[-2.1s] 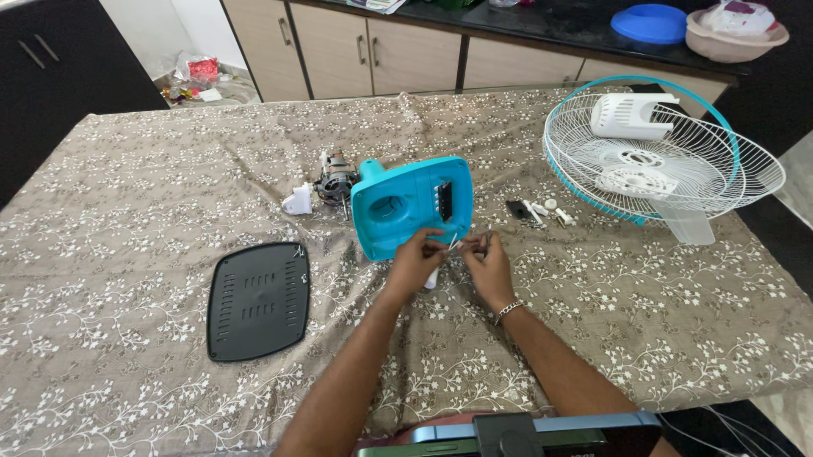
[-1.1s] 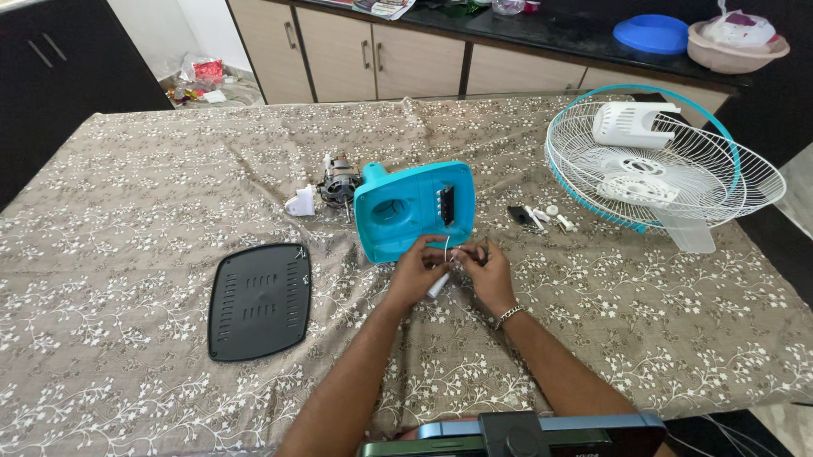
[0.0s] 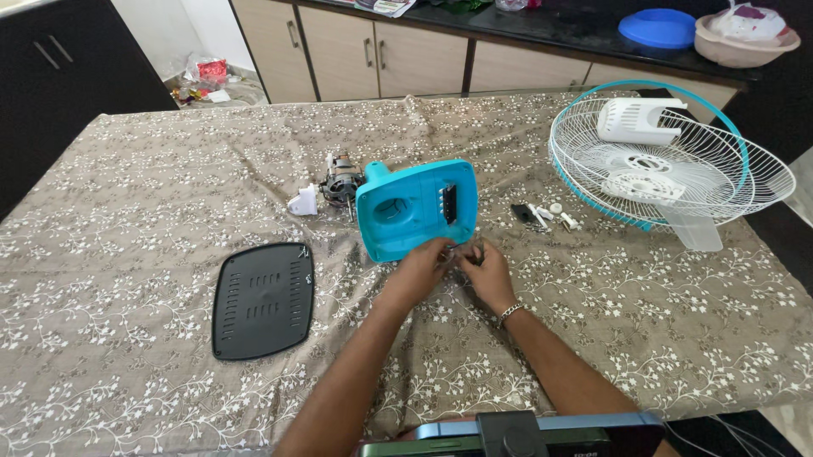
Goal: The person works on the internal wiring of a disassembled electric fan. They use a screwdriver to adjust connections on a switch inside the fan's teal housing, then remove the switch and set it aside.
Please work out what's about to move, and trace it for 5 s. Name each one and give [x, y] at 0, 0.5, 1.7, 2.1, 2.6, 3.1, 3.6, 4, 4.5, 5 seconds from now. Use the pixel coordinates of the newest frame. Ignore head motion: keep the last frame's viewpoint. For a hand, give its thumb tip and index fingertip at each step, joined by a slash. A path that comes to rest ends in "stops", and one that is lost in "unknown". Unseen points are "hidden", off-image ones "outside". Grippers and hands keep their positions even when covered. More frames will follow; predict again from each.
left hand: [453, 262]/[451, 244] [446, 271]/[446, 266] [436, 273]/[445, 266] [437, 274]/[446, 266] [436, 272]/[448, 264] [432, 275]/[447, 262] [432, 272]/[447, 262] [433, 273]/[449, 259] [439, 268]/[444, 260] [435, 254]/[440, 252]
right hand: [459, 257]/[469, 258] [477, 242]/[472, 229] [457, 252]/[463, 260] [456, 252]/[462, 260] [455, 253]/[465, 253] [457, 253]/[465, 258] [458, 254]/[467, 258] [457, 252]/[464, 258] [462, 246]/[465, 249] [466, 245]/[461, 247]

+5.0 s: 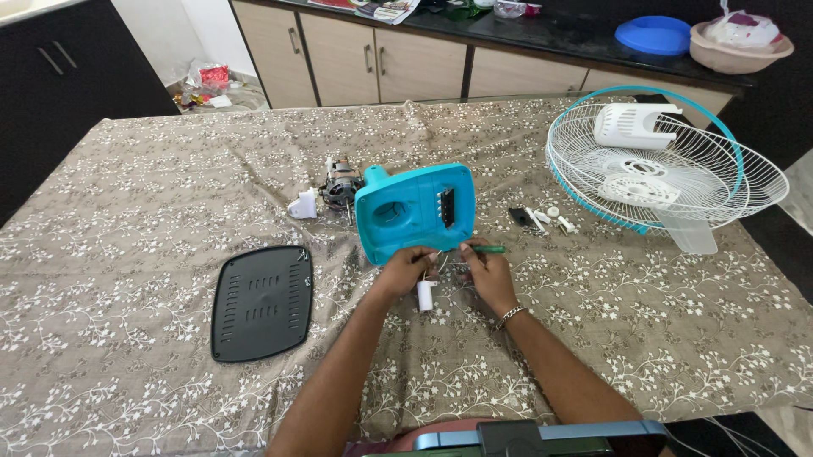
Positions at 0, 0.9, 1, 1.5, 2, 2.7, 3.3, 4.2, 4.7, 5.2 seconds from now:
green-handled screwdriver: [475, 249] [469, 264] [468, 265] [468, 265] [467, 266] [453, 254] stops
right hand: [465, 247]/[460, 249] [454, 260]/[461, 259] [455, 260]/[459, 258] [455, 259]/[459, 257] [453, 260]/[456, 258] [456, 267]/[453, 250] [451, 261]/[448, 254] stops

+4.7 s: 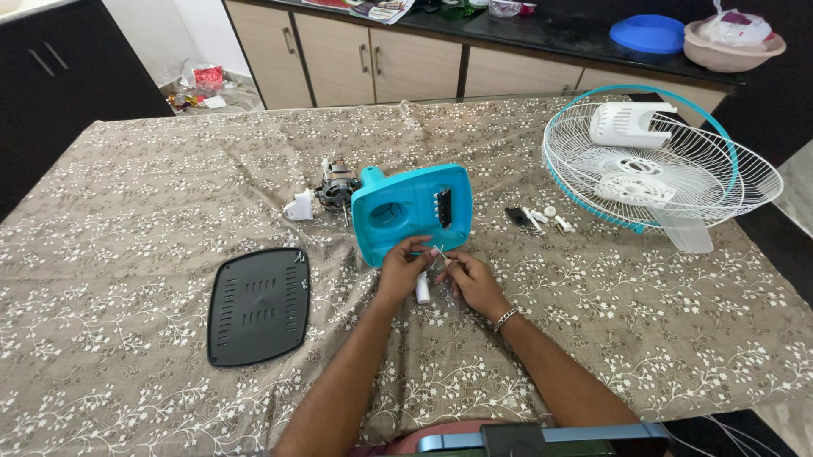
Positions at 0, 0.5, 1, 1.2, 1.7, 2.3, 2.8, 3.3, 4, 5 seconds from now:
green-handled screwdriver: [450, 261] [452, 260] [452, 261] [451, 261] [461, 253] hidden hidden hidden hidden [503, 258]
left hand: [432, 253]/[431, 241] [434, 255]/[433, 247] [433, 254]/[434, 248] [434, 254]/[433, 247] [433, 256]/[432, 252] [437, 263]/[437, 247] [436, 266]/[437, 249] [437, 266]/[435, 255] [445, 269]/[441, 259] [434, 266]/[436, 244]
right hand: [450, 264]/[440, 257] [451, 262]/[444, 253] [450, 264]/[442, 257] [449, 263]/[442, 256] [453, 256]/[450, 257] [451, 270]/[453, 254] [452, 274]/[455, 261] [454, 274]/[459, 265] [455, 275]/[467, 264] [454, 268]/[452, 256]

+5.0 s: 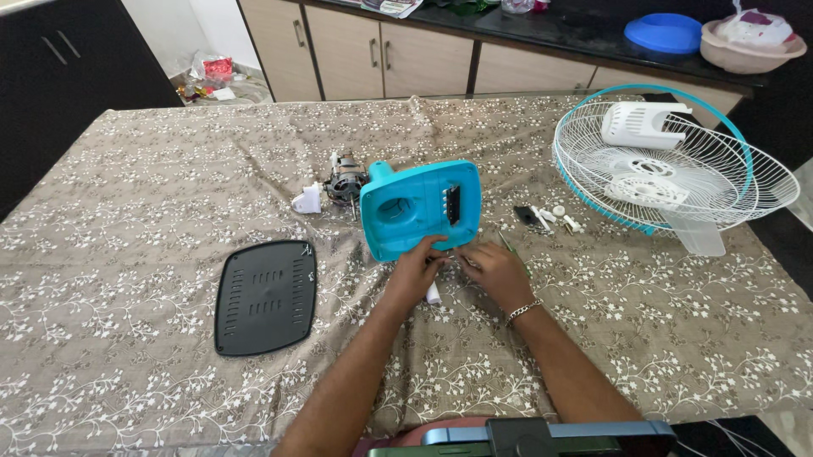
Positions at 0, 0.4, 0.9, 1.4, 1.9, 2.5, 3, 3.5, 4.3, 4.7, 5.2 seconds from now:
white cylindrical capacitor with wires: [433, 292] [433, 292] [433, 293] [433, 294] [440, 291] [441, 278] [456, 283] [479, 278] [478, 282] stops
left hand: [442, 261]/[444, 239] [444, 263]/[446, 243] [445, 261]/[444, 244] [445, 262]/[443, 246] [448, 252]/[432, 230] [450, 239]/[439, 216] [443, 237]/[444, 234] [432, 249]/[435, 236] [435, 256]/[437, 245] [431, 257]/[432, 251] [432, 256]/[435, 243]
right hand: [462, 263]/[461, 252] [461, 267]/[463, 257] [464, 264]/[470, 249] [459, 265]/[461, 255] [467, 252]/[471, 244] [464, 241]/[450, 242] [449, 246]/[447, 246] [453, 240]/[449, 244] [447, 249]/[444, 251] [447, 265]/[448, 254] [450, 252]/[443, 258]

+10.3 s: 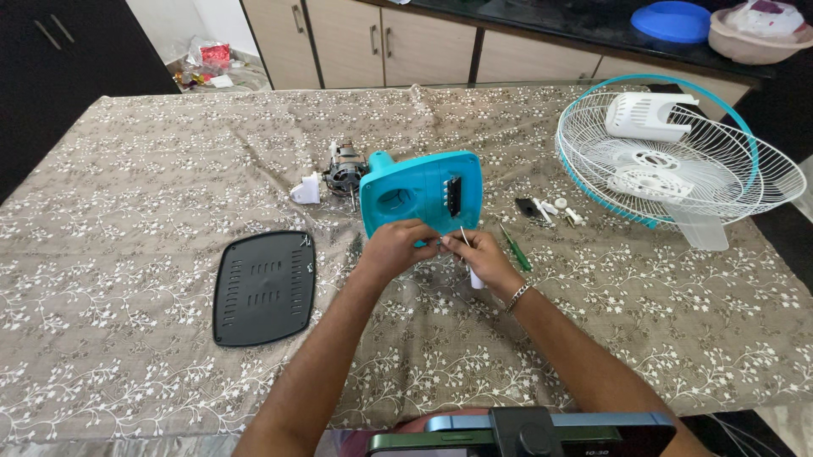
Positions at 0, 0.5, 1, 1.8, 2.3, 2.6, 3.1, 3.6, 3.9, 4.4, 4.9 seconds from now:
right hand: [445, 239]/[437, 243] [447, 241]/[449, 240] [451, 240]/[445, 249] [452, 243]/[451, 246] [452, 243]/[446, 252] [452, 247]/[451, 245] [454, 240]/[454, 242] [454, 242]/[450, 249] [454, 240]/[451, 245] [453, 241]/[449, 248] [459, 253]/[459, 242]

